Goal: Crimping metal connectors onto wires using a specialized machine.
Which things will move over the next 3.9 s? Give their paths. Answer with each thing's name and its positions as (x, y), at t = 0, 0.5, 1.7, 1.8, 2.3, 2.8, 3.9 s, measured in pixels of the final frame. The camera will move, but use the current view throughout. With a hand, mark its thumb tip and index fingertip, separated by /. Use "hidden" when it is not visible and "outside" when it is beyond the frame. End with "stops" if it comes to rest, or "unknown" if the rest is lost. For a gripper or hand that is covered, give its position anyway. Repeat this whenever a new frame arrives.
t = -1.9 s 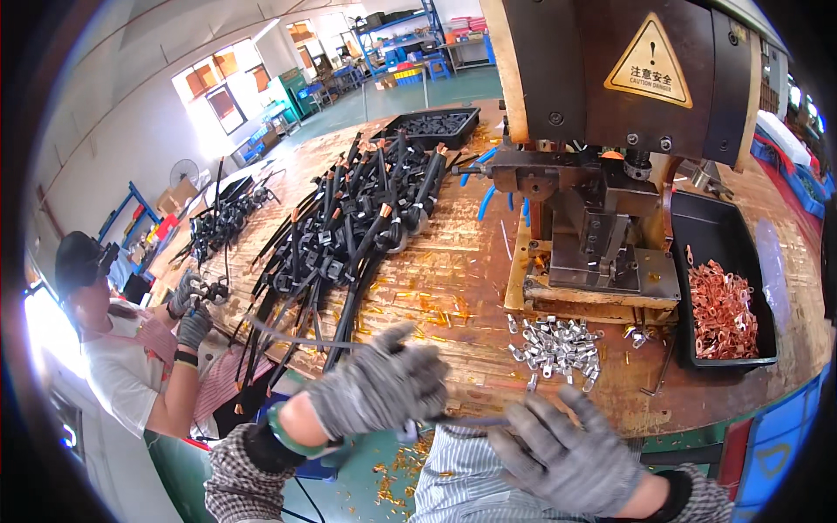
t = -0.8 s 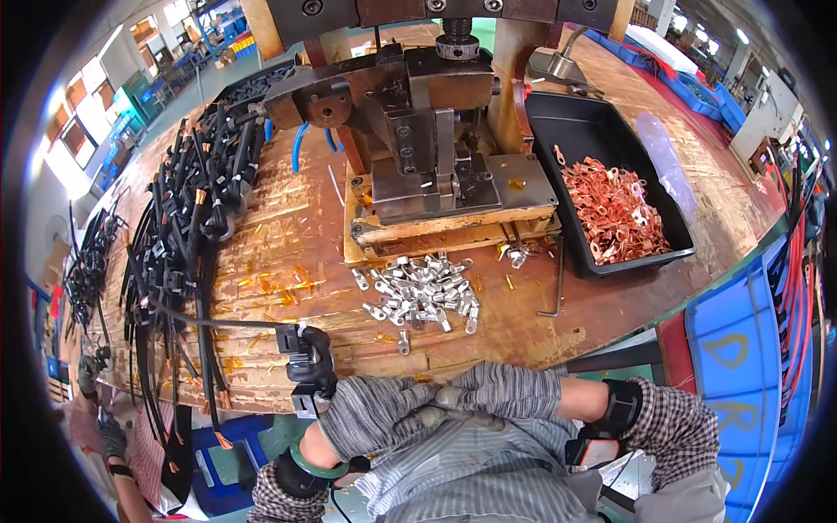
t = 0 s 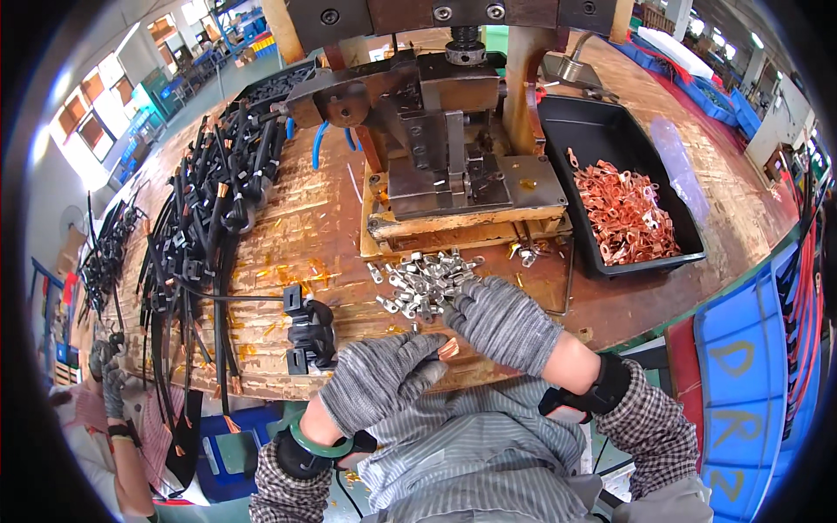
silver ring terminal: (447, 305) (475, 328) (458, 328) (458, 329) (461, 337) (450, 360) (450, 325)
left hand: (438, 371)/(437, 345) (433, 336)/(435, 315) (439, 349)/(444, 324) (440, 348)/(440, 324) (443, 352)/(438, 327) (435, 366)/(439, 347) (316, 349)/(276, 327)
right hand: (469, 328)/(457, 312) (485, 337)/(473, 324) (472, 334)/(453, 320) (473, 332)/(455, 319) (475, 329)/(458, 328) (462, 365)/(451, 350) (466, 326)/(450, 315)

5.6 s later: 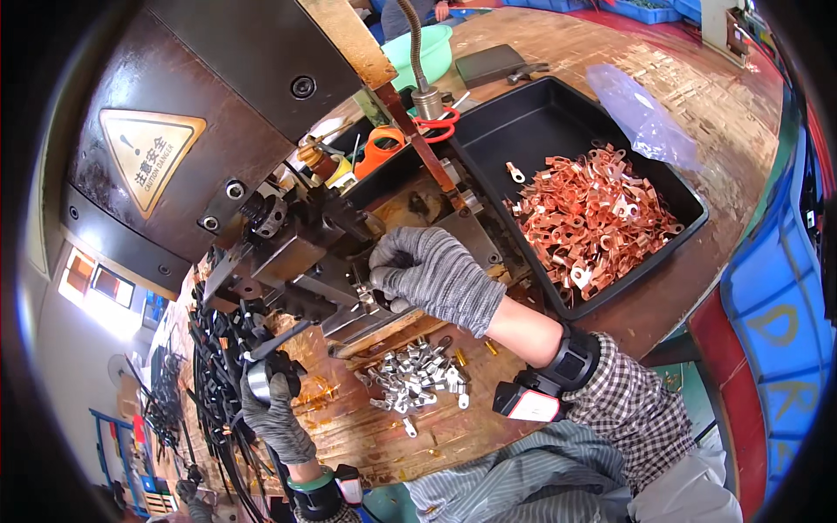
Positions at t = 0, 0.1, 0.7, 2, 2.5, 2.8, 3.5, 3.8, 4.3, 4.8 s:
black cable with plastic holder: (271, 374) (271, 373) (274, 370) outside (254, 466) (270, 451) (269, 440) (267, 431) (266, 435) (264, 437)
left hand: (276, 374)/(263, 362) (284, 376)/(256, 360) (289, 374)/(259, 358) outside (257, 456)/(255, 439) (373, 469)/(356, 432) (447, 476)/(435, 454) (451, 470)/(438, 449) (466, 472)/(469, 446) (458, 456)/(467, 434)
right hand: (375, 279)/(375, 273) (376, 278)/(378, 272) (417, 214)/(419, 210) outside (461, 467)/(457, 448) (447, 459)/(437, 439) (467, 472)/(469, 457) (465, 470)/(456, 471) (473, 465)/(465, 450) (624, 218)/(616, 202)

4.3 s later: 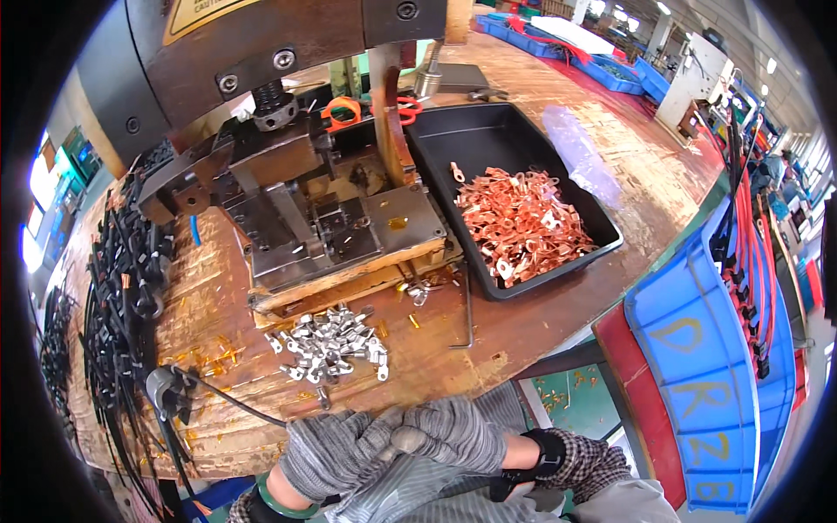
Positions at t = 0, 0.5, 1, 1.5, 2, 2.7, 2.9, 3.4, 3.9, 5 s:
black cable with plastic holder: (170, 392) (166, 396) (166, 404) (171, 401) (169, 403) (167, 407) (170, 405) (169, 411) (166, 402) (162, 313)
copper ring terminal: hidden hidden (562, 185) (417, 373) (415, 371) (415, 390) (419, 388) (400, 417) (397, 381) (327, 248)
left hand: (390, 449)/(393, 420) (379, 431)/(389, 407) (377, 405)/(383, 381) (378, 403)/(376, 385) (377, 401)/(379, 380) (381, 396)/(385, 374) (380, 394)/(384, 372) (377, 426)/(383, 411) (331, 412)/(325, 385) (231, 301)/(232, 302)
right hand: (401, 438)/(388, 425) (554, 228)/(549, 214) (567, 195)/(567, 187) (456, 372)/(440, 354) (456, 383)/(434, 356) (433, 401)/(416, 378) (418, 408)/(405, 376) (418, 416)/(403, 398) (410, 385)/(403, 367) (348, 234)/(336, 229)

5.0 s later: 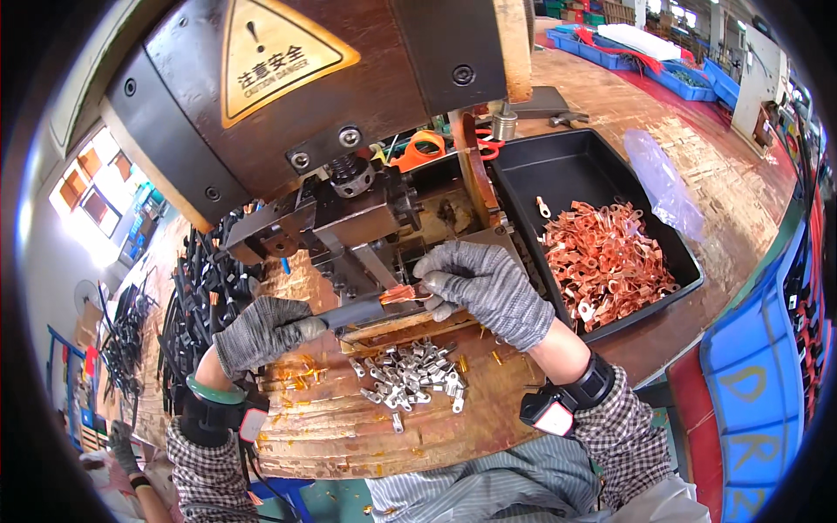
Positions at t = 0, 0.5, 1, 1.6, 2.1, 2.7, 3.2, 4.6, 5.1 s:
black cable with plastic holder: (249, 340) (249, 322) (246, 321) (247, 325) (247, 395) (257, 423) (237, 424) (672, 515) hidden
copper ring terminal: (411, 292) (404, 275) (401, 276) (399, 274) (451, 371) (487, 418) (481, 420) hidden hidden
left hand: (316, 333)/(317, 332) (306, 316)/(299, 328) (309, 314)/(301, 326) (305, 320)/(300, 321) (347, 400)/(338, 400) (452, 433)/(455, 407) (449, 440)/(453, 419) outside/(466, 501) (394, 417)/(392, 396)
right hand: (431, 279)/(420, 273) (417, 264)/(406, 258) (432, 253)/(433, 241) (477, 222)/(475, 218) (472, 356)/(462, 365) (504, 425)/(502, 423) (497, 422)/(501, 426) unknown

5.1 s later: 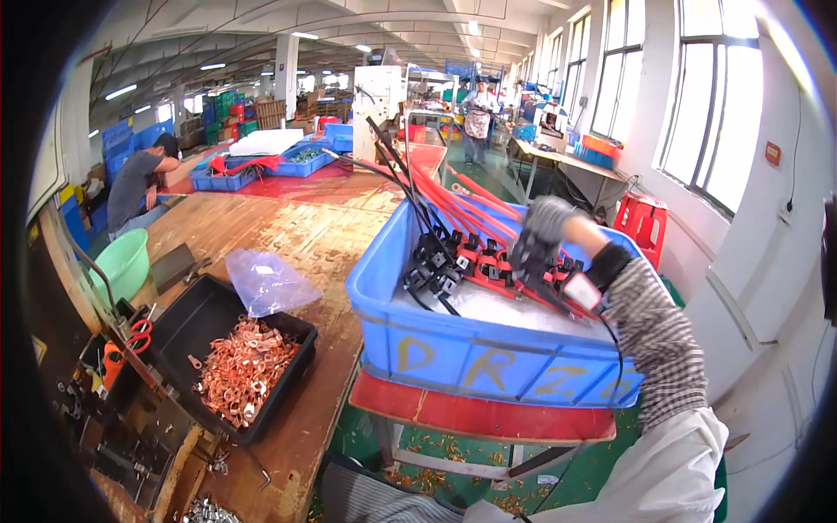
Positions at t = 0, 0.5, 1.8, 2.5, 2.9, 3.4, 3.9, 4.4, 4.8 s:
black cable with plastic holder: (534, 259) (456, 285) hidden hidden hidden hidden hidden hidden hidden
right hand: (534, 229)/(542, 228) (459, 268)/(463, 264) (322, 518)/(303, 507) outside outside outside (254, 506)/(243, 503) (259, 508)/(242, 495) (249, 520)/(238, 511)

